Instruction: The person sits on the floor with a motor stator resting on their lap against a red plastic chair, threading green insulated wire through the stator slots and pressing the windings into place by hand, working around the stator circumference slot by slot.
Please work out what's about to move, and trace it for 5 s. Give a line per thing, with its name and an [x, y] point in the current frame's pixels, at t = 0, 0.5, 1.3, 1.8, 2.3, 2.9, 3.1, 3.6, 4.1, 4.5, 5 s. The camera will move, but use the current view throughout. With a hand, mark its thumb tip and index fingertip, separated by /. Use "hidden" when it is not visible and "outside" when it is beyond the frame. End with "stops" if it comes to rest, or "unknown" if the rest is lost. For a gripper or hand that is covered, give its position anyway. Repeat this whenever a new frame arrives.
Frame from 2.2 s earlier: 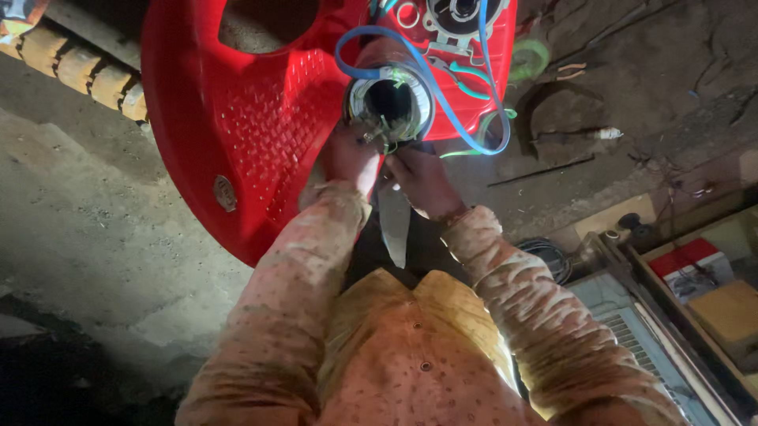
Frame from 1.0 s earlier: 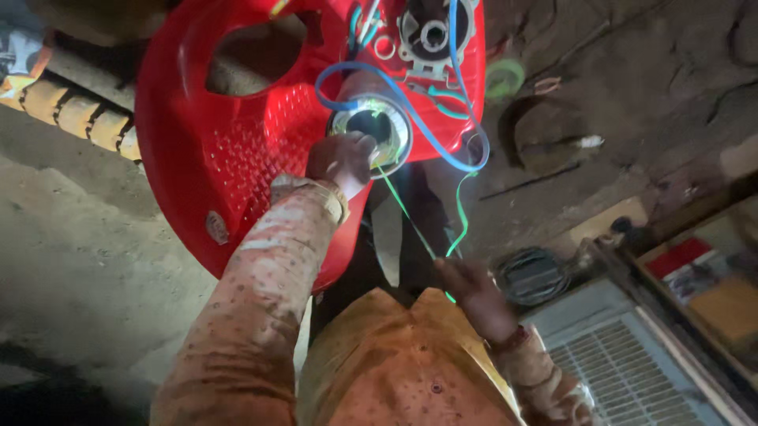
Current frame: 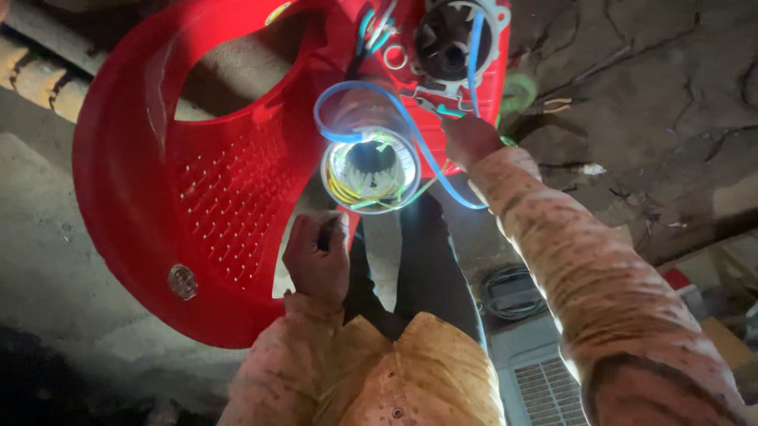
teal-handled cutting pliers: [443, 108] [475, 128] [442, 253] [414, 306] [430, 270] [384, 265] [381, 259] [367, 246] [371, 247] [373, 244] [375, 230]
green binding strip: [420, 193] [422, 202] [431, 230] [406, 269] [401, 200] [391, 202] [393, 208] [388, 201] [388, 201] [404, 198] [399, 208]
left hand: [348, 219]/[341, 218] [371, 225]/[373, 208] [377, 222]/[379, 232] [350, 209]/[346, 203] [364, 210]/[345, 195] [353, 193]/[360, 191] [347, 186]/[348, 184] [341, 190]/[342, 187] [340, 187]/[344, 189] [353, 180]/[354, 178] [372, 169]/[365, 178]
right hand: [443, 122]/[440, 117] [434, 99]/[433, 90] [429, 264]/[420, 251] [402, 309]/[395, 289] [417, 273]/[417, 266] [374, 264]/[361, 259] [370, 257]/[357, 251] [355, 245]/[345, 232] [356, 240]/[346, 233] [349, 231]/[353, 246] [355, 227]/[357, 245]

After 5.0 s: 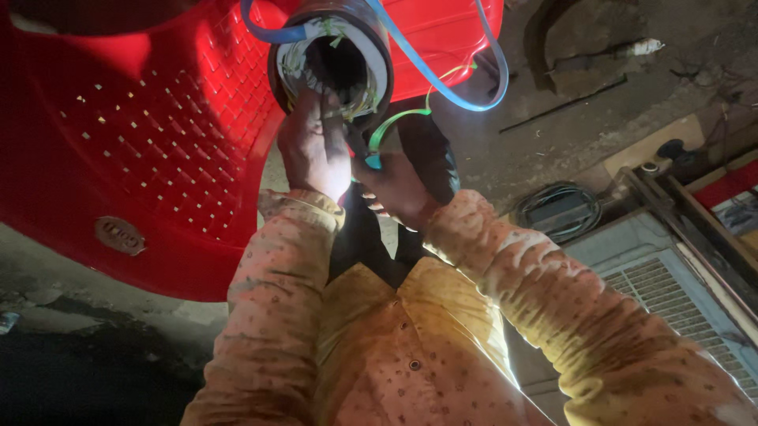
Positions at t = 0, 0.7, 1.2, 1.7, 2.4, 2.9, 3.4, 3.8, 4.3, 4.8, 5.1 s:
cylindrical motor stator: [332, 59] [333, 54] [334, 54] [334, 54] [334, 54] [334, 54] [334, 47] [335, 45] stops
teal-handled cutting pliers: [371, 160] [375, 158] [399, 183] [455, 135] [437, 20] stops
green binding strip: [388, 122] [397, 121] [362, 182] [385, 185] [398, 177] [407, 164] hidden hidden hidden hidden [445, 156]
flat blue cable: [420, 65] [420, 65] [420, 65] [420, 65] [420, 65] [420, 65] [420, 65] [420, 65] [420, 65] [409, 21] [424, 147]
left hand: [342, 75]/[338, 90] [319, 54]/[329, 30] [251, 55]/[270, 79] [361, 194]/[381, 192] [368, 199]/[388, 205] [416, 198]/[429, 210] [334, 69]/[299, 67] [331, 36]/[288, 0] outside [336, 13]/outside [325, 25]/outside
right hand: [354, 163]/[361, 184] [354, 165]/[364, 180] [383, 190]/[388, 184] [435, 118]/[441, 120] [447, 67]/[458, 50] [416, 194]/[392, 197] [376, 15]/outside [347, 47]/[388, 22] [327, 98]/[323, 114] [432, 8]/[429, 11] [465, 161]/[472, 165]

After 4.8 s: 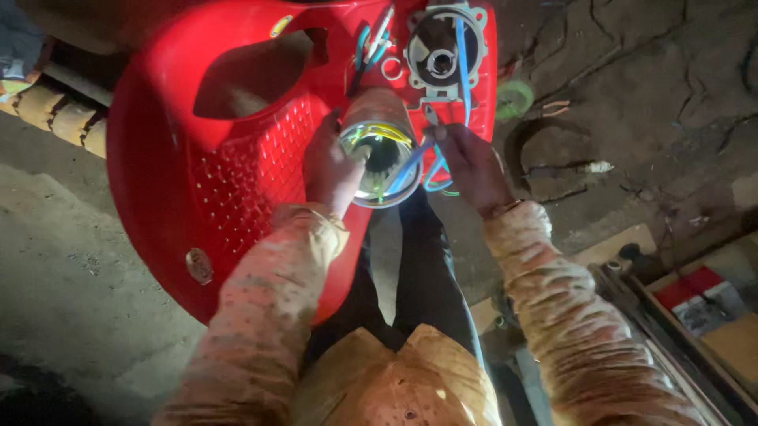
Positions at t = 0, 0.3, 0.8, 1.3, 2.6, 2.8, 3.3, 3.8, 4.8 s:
cylindrical motor stator: [378, 150] [377, 150] [377, 154] [368, 144] [363, 144] [367, 143] [376, 145] stops
green binding strip: hidden [443, 242] [373, 254] [465, 188] hidden hidden hidden [419, 174] hidden
flat blue cable: [429, 144] [437, 233] [378, 236] [440, 93] stops
left hand: [376, 131]/[346, 81] [364, 137]/[367, 97] [396, 128]/[415, 116] [400, 175]/[390, 165] [415, 193]/[404, 183] [415, 204]/[402, 189] [397, 211]/[396, 189] [370, 195]/[324, 165] [357, 186]/[322, 147]
right hand: [444, 137]/[440, 138] [459, 248]/[465, 252] [378, 253]/[379, 244] [469, 183]/[466, 174] [351, 181]/[327, 174] [390, 170]/[381, 165] [405, 180]/[399, 172] [401, 153]/[397, 130] [457, 87]/[431, 111]

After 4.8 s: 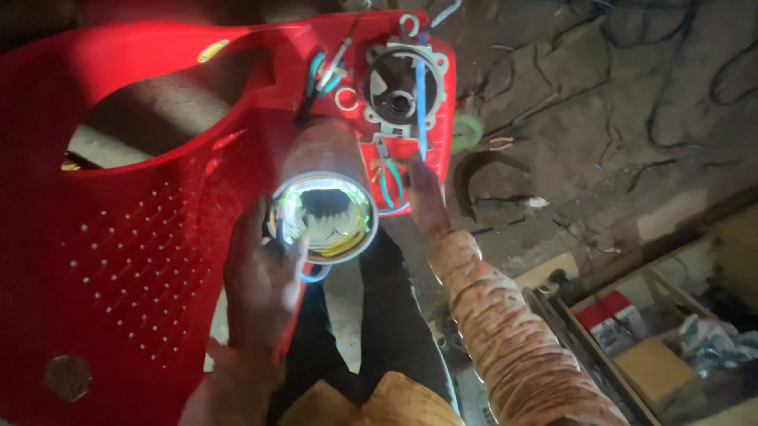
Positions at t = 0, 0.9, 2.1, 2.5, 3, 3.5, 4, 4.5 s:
long screwdriver-like tool: [338, 57] hidden [462, 303] [422, 331] [376, 333] [365, 329] [334, 329] [334, 329]
left hand: [305, 239]/[266, 195] [311, 322]/[293, 300] [313, 311]/[297, 296] [326, 311]/[310, 290] [330, 312]/[319, 296] [330, 311]/[318, 298] [309, 319]/[307, 301] [321, 316]/[315, 306]

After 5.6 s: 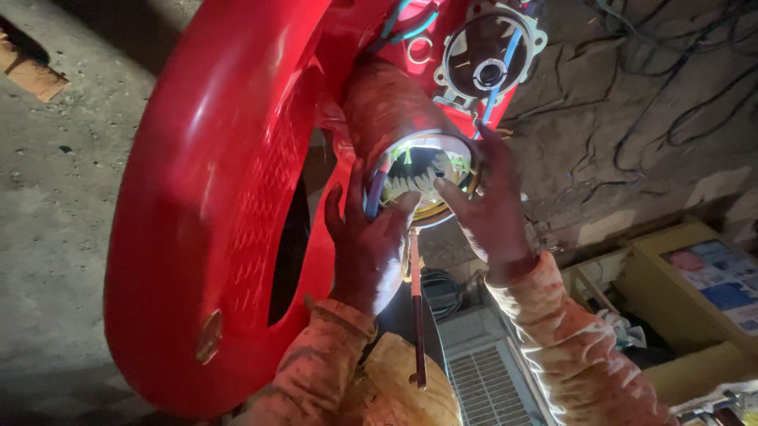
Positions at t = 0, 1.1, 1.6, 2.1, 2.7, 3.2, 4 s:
cylindrical motor stator: [411, 148] [435, 164] stops
green binding strip: hidden hidden hidden hidden [421, 287] [457, 298] [435, 368]
left hand: [402, 216]/[413, 196] [412, 267]/[425, 246] [420, 300]/[433, 272] unknown
right hand: [441, 185]/[476, 131] [469, 254]/[465, 243] [410, 201]/[405, 199] [427, 151]/[428, 144] [493, 294]/[478, 285] [445, 352]/[446, 324] [449, 363]/[444, 365]

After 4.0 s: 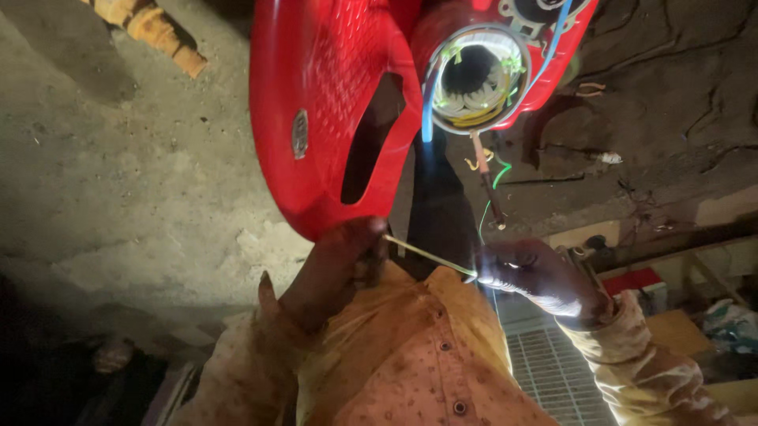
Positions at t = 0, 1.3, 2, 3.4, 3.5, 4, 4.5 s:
green binding strip: [468, 270] [491, 239] [522, 203] [634, 89] [635, 88] [640, 81] [620, 82]
left hand: [378, 226]/[374, 248] [454, 274]/[453, 263] [467, 228]/[470, 225] [453, 205]/[448, 199] [453, 206]/[448, 200] [453, 203]/[447, 197] [504, 204]/[501, 170]
right hand: [486, 274]/[482, 278] [478, 280]/[471, 255] [519, 216]/[523, 209] [495, 115]/[485, 99] [496, 111]/[487, 101] [490, 109]/[478, 105] [475, 112]/[443, 89]

